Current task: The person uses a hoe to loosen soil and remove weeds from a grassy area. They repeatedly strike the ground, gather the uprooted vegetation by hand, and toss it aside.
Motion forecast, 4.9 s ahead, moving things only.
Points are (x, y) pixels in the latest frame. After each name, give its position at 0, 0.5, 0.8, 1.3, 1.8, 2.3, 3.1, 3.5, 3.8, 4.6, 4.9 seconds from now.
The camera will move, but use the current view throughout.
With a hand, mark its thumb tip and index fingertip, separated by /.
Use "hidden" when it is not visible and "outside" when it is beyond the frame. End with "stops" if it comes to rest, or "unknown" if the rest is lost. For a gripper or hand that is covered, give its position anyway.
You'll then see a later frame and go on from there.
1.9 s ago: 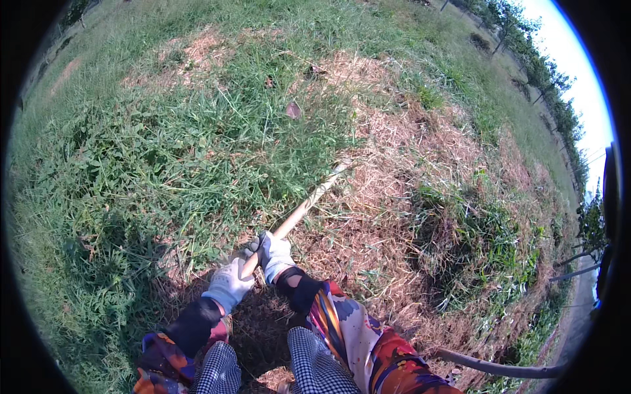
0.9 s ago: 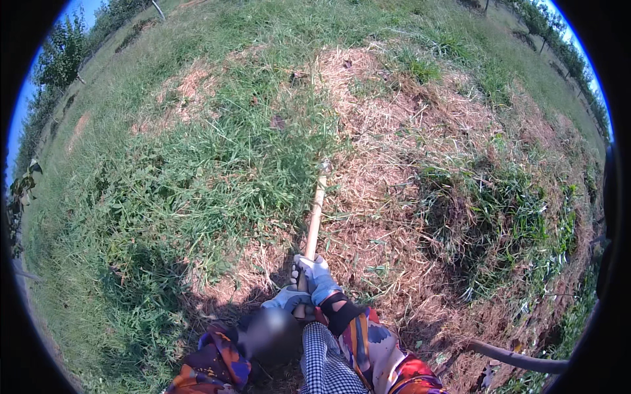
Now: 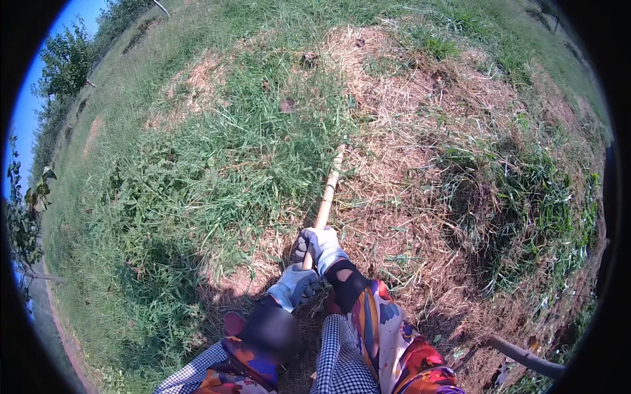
long wooden-handled sickle: (328, 195) (327, 210) (316, 242) (299, 189) (306, 195) (317, 207) (316, 228) (307, 233) (307, 233) (314, 234) (381, 161)
left hand: (316, 278)/(315, 283) (314, 285)/(315, 292) (308, 336)/(306, 335) (267, 256)/(270, 263) (304, 268)/(305, 273) (313, 304)/(316, 305) (295, 325)/(301, 327) (300, 329)/(303, 329) (300, 328)/(305, 328) (312, 333)/(312, 328) (339, 287)/(342, 284)
right hand: (301, 237)/(306, 238) (303, 248)/(307, 248) (289, 303)/(291, 302) (266, 234)/(272, 233) (288, 234)/(294, 232) (299, 259)/(303, 258) (288, 269)/(292, 268) (286, 272)/(292, 271) (290, 278)/(295, 277) (297, 275)/(301, 274) (336, 225)/(347, 210)

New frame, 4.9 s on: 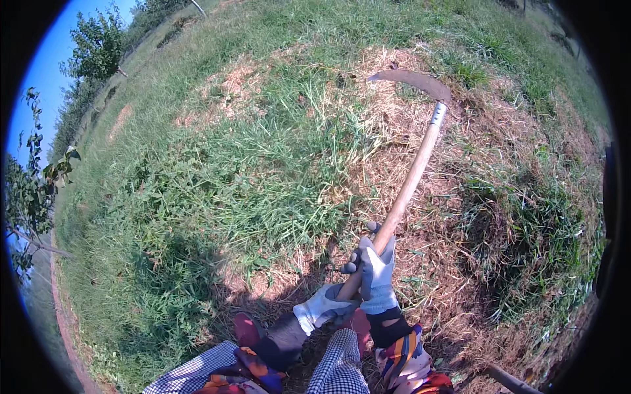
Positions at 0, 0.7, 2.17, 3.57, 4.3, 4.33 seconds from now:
long wooden-handled sickle: (409, 185) (385, 203) (516, 251) (482, 172) (416, 103) (406, 98)
left hand: (355, 302)/(357, 299) (338, 278)/(344, 237) (312, 195)/(333, 202) (297, 203)/(315, 206) (302, 207)/(324, 215) (304, 207)/(326, 215)
right hand: (361, 242)/(372, 230) (407, 274)/(416, 263) (506, 326)/(513, 322) (498, 239)/(499, 242) (431, 161)/(436, 149) (420, 151)/(427, 139)

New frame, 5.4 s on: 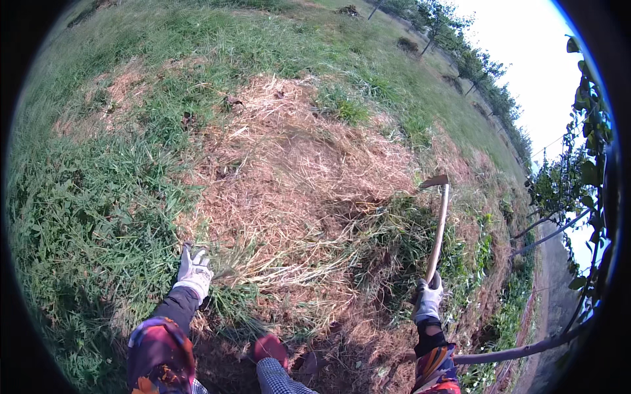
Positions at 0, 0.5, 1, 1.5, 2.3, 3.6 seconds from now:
long wooden-handled sickle: (440, 232) (359, 172) (404, 256) (473, 284) (490, 289) (303, 266)
clump of dry straw: (340, 167) (340, 167) (376, 226) (421, 229) (453, 218) (346, 236)
left hand: (194, 262)/(206, 255) (176, 255)/(195, 248) (211, 285)/(211, 269) unknown
right hand: (424, 280)/(433, 269) (347, 190)/(350, 190) (419, 313)/(424, 293) (487, 345)/(499, 324) (479, 325)/(484, 318) (329, 339)/(336, 333)

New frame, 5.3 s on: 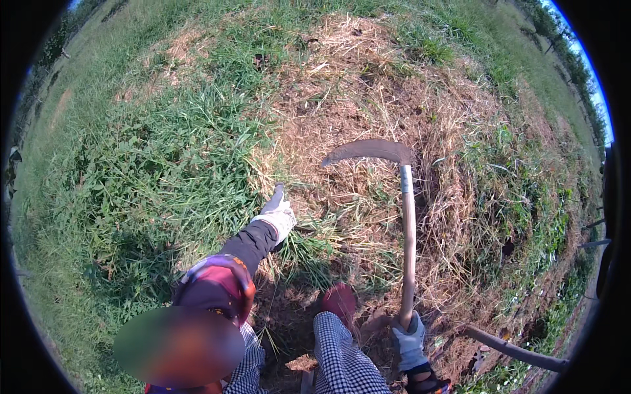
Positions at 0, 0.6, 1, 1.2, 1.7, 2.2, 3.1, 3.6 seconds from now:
long wooden-handled sickle: (409, 229) (369, 227) (383, 250) (382, 224) (380, 252) (378, 250) (361, 219) (357, 212)
left hand: (298, 196)/(300, 207) (274, 216)/(282, 212) (268, 213)/(274, 194) (268, 215)/(274, 197) (260, 216)/(274, 205) (284, 217)/(279, 212) (255, 207)/(261, 195) (255, 214)/(260, 196)
right hand: (394, 322)/(405, 318) (365, 302)/(373, 296) (375, 323)/(383, 312) (378, 311)/(387, 300) (378, 334)/(386, 328) (368, 313)/(369, 312) (359, 299)/(364, 293) (352, 292)/(357, 286)

